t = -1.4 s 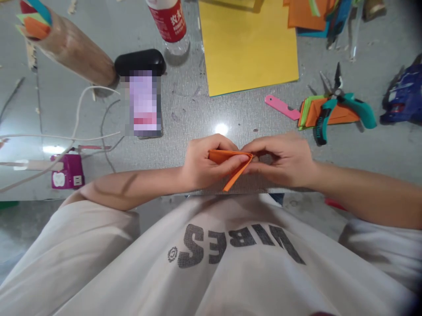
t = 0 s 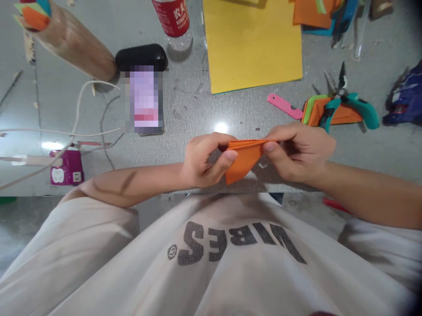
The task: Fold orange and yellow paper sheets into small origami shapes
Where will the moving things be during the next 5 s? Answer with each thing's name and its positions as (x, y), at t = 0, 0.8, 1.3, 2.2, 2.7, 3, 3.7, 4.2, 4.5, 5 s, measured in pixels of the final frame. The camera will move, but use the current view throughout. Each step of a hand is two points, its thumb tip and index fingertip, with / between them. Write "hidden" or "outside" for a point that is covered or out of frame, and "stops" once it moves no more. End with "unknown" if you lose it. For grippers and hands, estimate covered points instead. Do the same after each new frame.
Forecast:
orange folded paper sheet: (245, 155) (245, 158) (248, 160) (245, 153) (248, 149) (246, 148) (242, 147) (240, 145) (242, 143) (240, 140)
left hand: (240, 154)/(239, 149) (242, 155)/(244, 148) (246, 169)/(245, 161) (247, 153)/(237, 149) (243, 156)/(241, 145) (251, 160)/(252, 145) (242, 164)/(249, 128) (223, 150)/(248, 135) (232, 147)/(248, 135) (236, 145)/(242, 132)
right hand: (261, 144)/(258, 148) (261, 155)/(256, 157) (251, 164)/(251, 162) (251, 155)/(262, 152) (250, 155)/(258, 146) (253, 153)/(255, 148) (251, 152)/(250, 149) (247, 142)/(247, 138) (249, 137)/(251, 135) (245, 138)/(253, 137)

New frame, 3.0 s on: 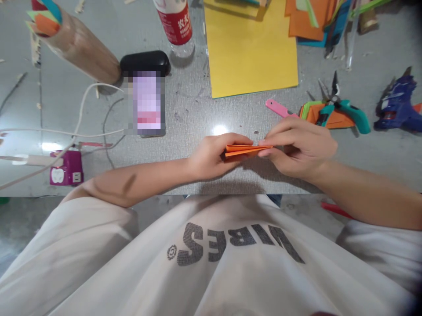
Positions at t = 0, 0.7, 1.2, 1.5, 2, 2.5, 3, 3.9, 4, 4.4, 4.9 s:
orange folded paper sheet: (245, 150) (242, 149) (239, 147) (242, 145) (240, 142) (240, 148) (242, 148) (254, 147) (254, 147) (255, 130) (261, 121)
left hand: (250, 162)/(251, 148) (241, 165)/(248, 131) (224, 151)/(247, 138) (232, 149)/(247, 138) (236, 147)/(242, 135) (236, 150)/(245, 137) (235, 150)/(237, 140) (241, 148)/(234, 148) (241, 147)/(233, 148) (234, 127)/(224, 134) (241, 127)/(229, 136)
right hand: (252, 155)/(254, 150) (250, 154)/(249, 151) (247, 144)/(247, 140) (248, 140)/(250, 138) (244, 141)/(252, 140) (252, 142)/(251, 141) (258, 143)/(258, 141) (268, 133)/(264, 139) (268, 132)/(266, 139) (263, 122)/(267, 128) unknown

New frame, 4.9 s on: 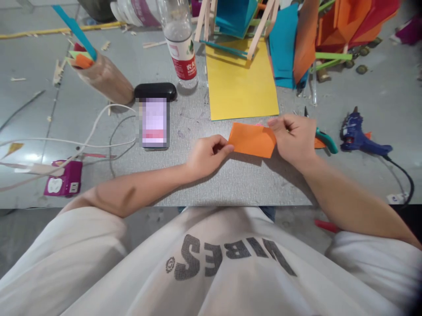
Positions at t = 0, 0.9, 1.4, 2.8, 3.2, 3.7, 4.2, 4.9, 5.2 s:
orange folded paper sheet: (252, 140) (244, 129) (243, 134) (236, 144) (235, 148) (235, 151) (229, 143) stops
left hand: (235, 145)/(225, 152) (247, 155)/(234, 163) (243, 162)/(229, 166) (234, 152)/(227, 135) (237, 151)/(227, 136) (242, 151)/(228, 135) (232, 144)/(221, 128) stops

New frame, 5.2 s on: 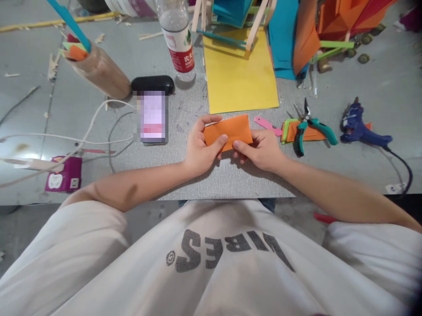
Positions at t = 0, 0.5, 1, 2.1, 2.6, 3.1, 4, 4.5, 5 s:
orange folded paper sheet: (229, 133) (230, 131) (231, 131) (246, 129) (242, 157) (243, 165) (247, 148) (240, 150) (242, 143)
left hand: (231, 134)/(219, 121) (230, 134)/(219, 120) (232, 133)/(220, 120) (240, 142)/(218, 153) (235, 175)/(220, 162) (238, 168)/(230, 163) (235, 167)/(241, 133) (235, 166)/(233, 148) (232, 166)/(237, 153)
right hand: (226, 144)/(236, 150) (221, 153)/(229, 155) (226, 145)/(236, 158) (246, 134)/(253, 139) (235, 159)/(233, 163) (250, 165)/(243, 167) (241, 133)/(245, 133) (239, 143)/(239, 138) (241, 150)/(239, 136)

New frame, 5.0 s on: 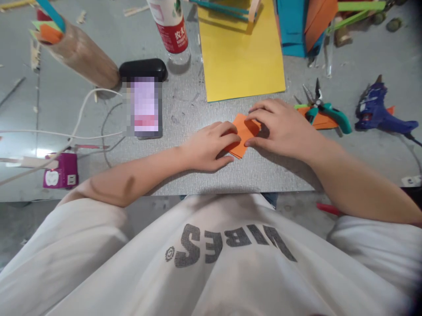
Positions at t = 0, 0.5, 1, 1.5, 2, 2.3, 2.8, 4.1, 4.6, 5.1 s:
orange folded paper sheet: (243, 134) (241, 136) (239, 134) (237, 135) (238, 131) (238, 131) (237, 134) (239, 131) (234, 121) (236, 130)
left hand: (232, 159)/(237, 145) (231, 151)/(231, 148) (234, 150)/(227, 150) (226, 163)/(222, 157) (236, 187)/(237, 157) (236, 192)/(238, 156) (232, 194)/(238, 155) (229, 147)/(229, 146) (215, 122)/(217, 126) (226, 131)/(213, 129)
right hand: (241, 142)/(240, 126) (237, 150)/(237, 132) (235, 154)/(238, 131) (234, 154)/(238, 131) (234, 163)/(223, 146) (231, 171)/(220, 135) (237, 131)/(233, 96) (255, 117)/(247, 120) unknown

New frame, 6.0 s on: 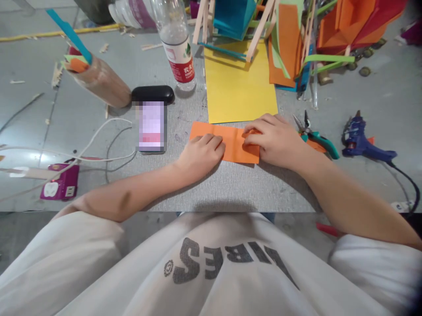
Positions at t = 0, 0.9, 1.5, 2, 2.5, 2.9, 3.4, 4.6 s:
orange folded paper sheet: (226, 142) (214, 142) (217, 143) (220, 144) (216, 140) (216, 140) (222, 141) (222, 139)
left hand: (212, 149)/(217, 150) (227, 157)/(230, 151) (236, 169)/(230, 154) (234, 166)/(230, 155) (229, 156)/(228, 155) (227, 157)/(231, 163) (226, 171)/(236, 167) (230, 173)/(240, 161)
right hand: (255, 139)/(245, 146) (241, 134)/(245, 125) (238, 141)/(248, 123) (240, 140)/(250, 126) (236, 156)/(242, 156) (232, 164)/(237, 163) (241, 164)/(243, 166) (237, 152)/(233, 149)

